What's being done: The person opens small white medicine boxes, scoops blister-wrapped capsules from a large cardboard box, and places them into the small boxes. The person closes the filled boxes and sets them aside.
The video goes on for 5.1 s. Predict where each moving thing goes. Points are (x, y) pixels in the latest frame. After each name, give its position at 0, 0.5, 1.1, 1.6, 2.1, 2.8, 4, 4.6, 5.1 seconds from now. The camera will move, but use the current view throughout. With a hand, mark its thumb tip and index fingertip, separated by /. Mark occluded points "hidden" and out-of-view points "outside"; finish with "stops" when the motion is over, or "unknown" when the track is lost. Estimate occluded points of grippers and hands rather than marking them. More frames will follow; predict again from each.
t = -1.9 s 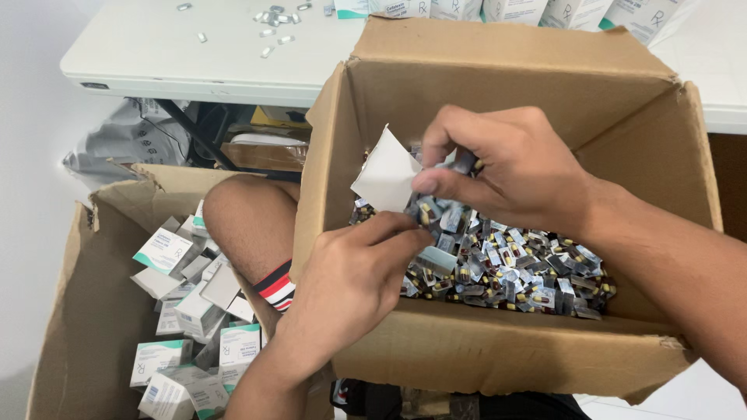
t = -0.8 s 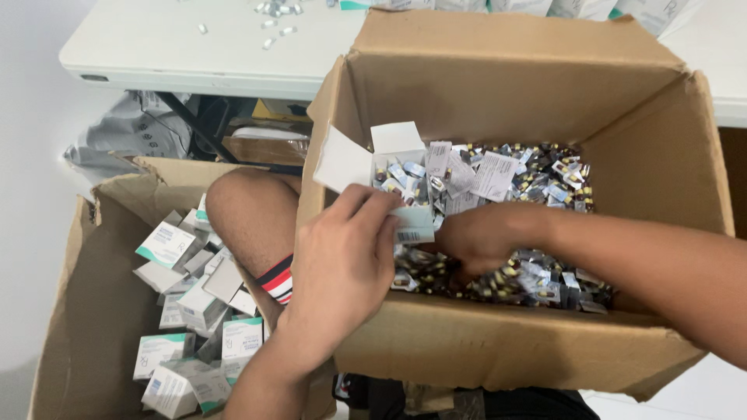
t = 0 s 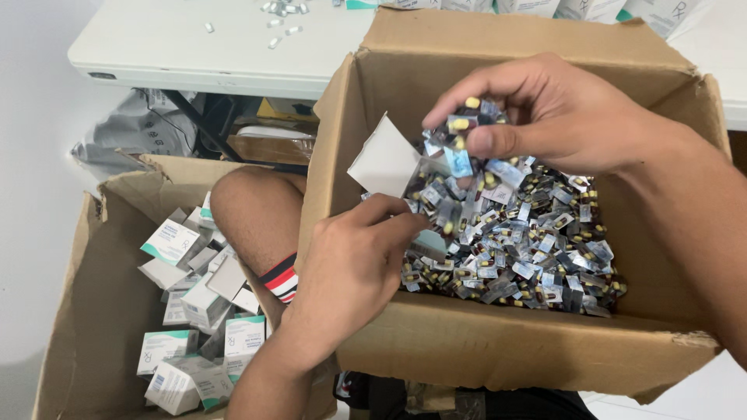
white and teal medicine box: (439, 201) (430, 191) (424, 191) (422, 190) (423, 192) (424, 191) (436, 194) (430, 206) (439, 215)
handful of blister-wrapped capsules: (473, 138) (502, 199) (439, 182) hidden hidden hidden hidden hidden hidden
handful of blister-wrapped capsules: hidden hidden hidden hidden hidden hidden hidden (485, 103) (479, 133)
left hand: (396, 240)/(425, 224) (394, 243)/(418, 220) (393, 245)/(418, 220) (393, 247)/(418, 219) (392, 249)/(417, 221) (390, 245)/(417, 220) (394, 250)/(416, 233) (399, 241)/(418, 232) (396, 255)/(422, 240)
right hand: (469, 149)/(431, 125) (524, 227)/(469, 216) (490, 190)/(441, 191) (474, 197)/(437, 190) (454, 204)/(435, 187) (465, 171)/(450, 155) (451, 229)/(436, 224) (463, 127)/(441, 103) (458, 158)/(434, 135)

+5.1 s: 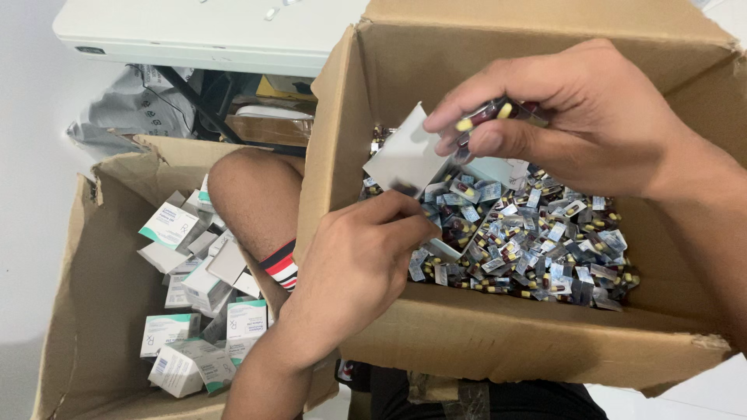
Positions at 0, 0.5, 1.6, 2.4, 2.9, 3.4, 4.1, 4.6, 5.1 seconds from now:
white and teal medicine box: (449, 205) (450, 205) (448, 142) (422, 148) (423, 147) (428, 160) (419, 160) (428, 166) (428, 166)
handful of blister-wrapped capsules: (496, 117) (502, 137) hidden hidden hidden hidden hidden hidden hidden
left hand: (403, 247)/(431, 232) (407, 246)/(433, 232) (420, 206)/(367, 124) (417, 203)/(311, 135) (415, 200)/(324, 133) (414, 200)/(351, 129) (408, 207)/(408, 153) (417, 207)/(358, 149) (416, 206)/(384, 151)
right hand: (473, 144)/(446, 119) (466, 155)/(442, 143) (475, 188)/(455, 111) (455, 158)/(476, 50) (465, 174)/(473, 116) (457, 157)/(481, 76) (448, 189)/(455, 75) (465, 156)/(448, 117) (468, 137)/(451, 115)

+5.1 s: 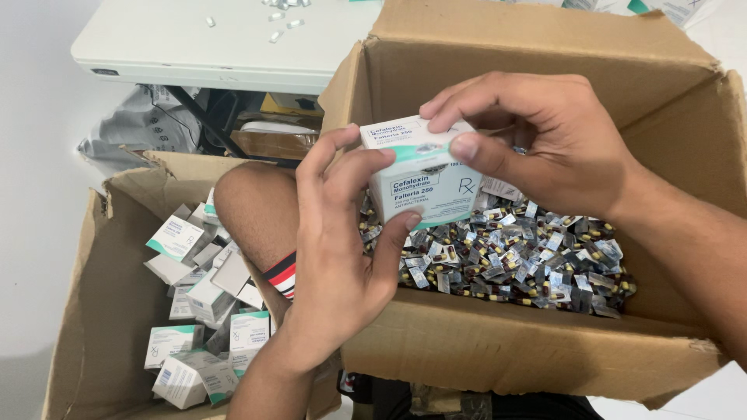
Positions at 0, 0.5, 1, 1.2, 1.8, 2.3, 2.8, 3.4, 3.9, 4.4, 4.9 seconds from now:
white and teal medicine box: (423, 171) (421, 169) (420, 174) (419, 174) (418, 169) (415, 171) (419, 174) outside hidden hidden hidden
left hand: (411, 211)/(379, 157) (409, 210)/(392, 174) (410, 211)/(393, 168) (405, 217)/(377, 164) (409, 211)/(387, 177) (402, 218)/(399, 178) (406, 220)/(398, 178) (420, 217)/(379, 115) (412, 218)/(388, 139) (219, 268)/(204, 249) (225, 313)/(205, 273)
right hand: (462, 143)/(445, 122) (452, 147)/(451, 122) (452, 153)/(448, 130) (458, 159)/(474, 112) (452, 173)/(456, 131) (452, 180)/(462, 160) (455, 191)/(460, 165) (586, 122)/(586, 83) (515, 189)/(505, 145) (276, 284)/(266, 252) (286, 286)/(273, 262)

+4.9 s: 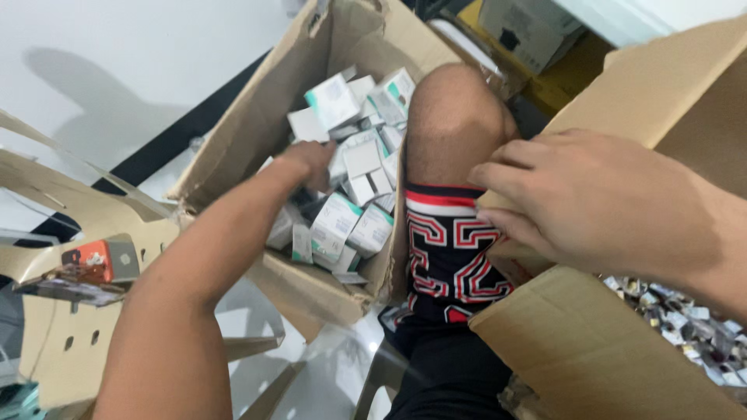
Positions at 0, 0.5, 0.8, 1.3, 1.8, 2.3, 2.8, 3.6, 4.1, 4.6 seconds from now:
white and teal medicine box: hidden (545, 161) outside outside outside outside outside outside outside outside
left hand: (328, 194)/(328, 146) (466, 189)/(530, 85) outside outside (738, 316)/outside (720, 247)/outside (652, 247)/outside (690, 281)/outside (699, 291)/outside outside
right hand: (495, 224)/(486, 190) (679, 286)/outside outside outside outside outside outside outside outside outside

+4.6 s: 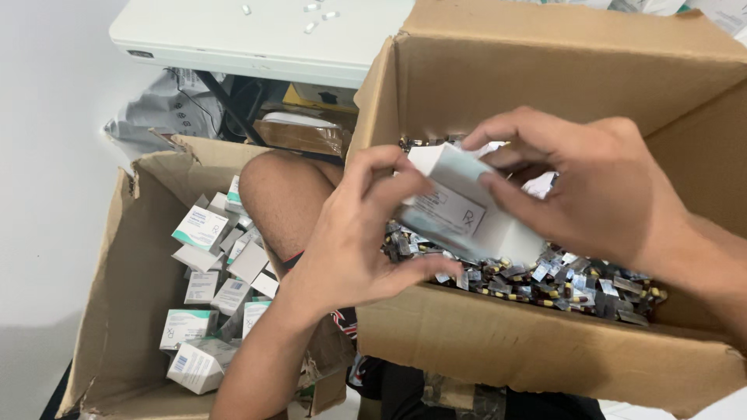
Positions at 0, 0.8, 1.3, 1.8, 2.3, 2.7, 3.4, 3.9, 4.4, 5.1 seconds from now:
white and teal medicine box: (455, 204) (462, 220) (472, 224) (481, 233) (481, 236) (484, 237) (483, 237) (477, 220) stops
handful of blister-wrapped capsules: hidden hidden (573, 129) (509, 152) (525, 147) (516, 169) (475, 239) (468, 226) (471, 228) (475, 225)
left hand: (458, 265)/(430, 182) (420, 251)/(428, 243) (426, 255)/(437, 245) (429, 259)/(442, 252) (431, 263)/(447, 252) (433, 264)/(449, 254) (431, 263)/(446, 254) (429, 251)/(441, 248) (429, 250)/(444, 245) (429, 252)/(437, 245)
right hand: (489, 184)/(480, 136) (505, 275)/(497, 261) (575, 153)/(554, 129) (466, 184)/(440, 145) (468, 184)/(473, 142) (477, 195)/(469, 164) (562, 112)/(497, 97) (523, 223)/(533, 198) (513, 220)/(512, 204) (551, 135)/(534, 100)

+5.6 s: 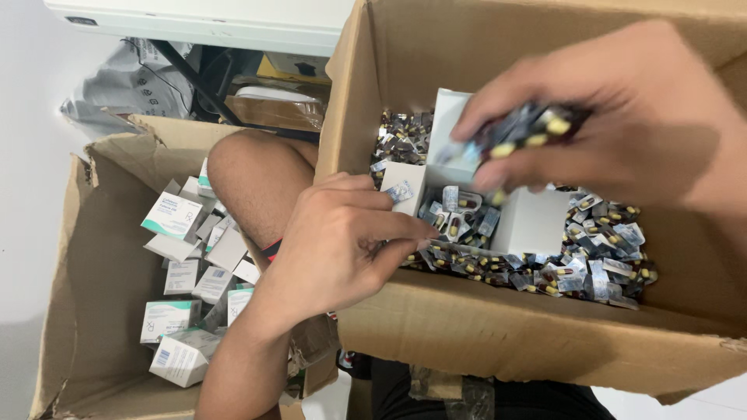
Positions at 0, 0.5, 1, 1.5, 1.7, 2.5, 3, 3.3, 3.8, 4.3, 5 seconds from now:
white and teal medicine box: (465, 212) (469, 217) (467, 217) (465, 216) (458, 210) (448, 188) (448, 196) (453, 202) stops
handful of blister-wrapped capsules: (519, 134) (510, 141) (490, 141) hidden hidden hidden hidden hidden hidden hidden hidden
handful of blister-wrapped capsules: hidden hidden hidden hidden hidden hidden (554, 136) (559, 119) (511, 178) (494, 189) (497, 184)
right hand: (497, 189)/(481, 138) (467, 177)/(467, 137) (452, 169)/(449, 128) (437, 232)/(397, 187) (454, 193)/(485, 179) (476, 269)/(484, 255) (560, 163)/(535, 133) (532, 150)/(519, 120) (490, 213)/(458, 180) (479, 226)/(449, 186) (470, 209)/(442, 172)

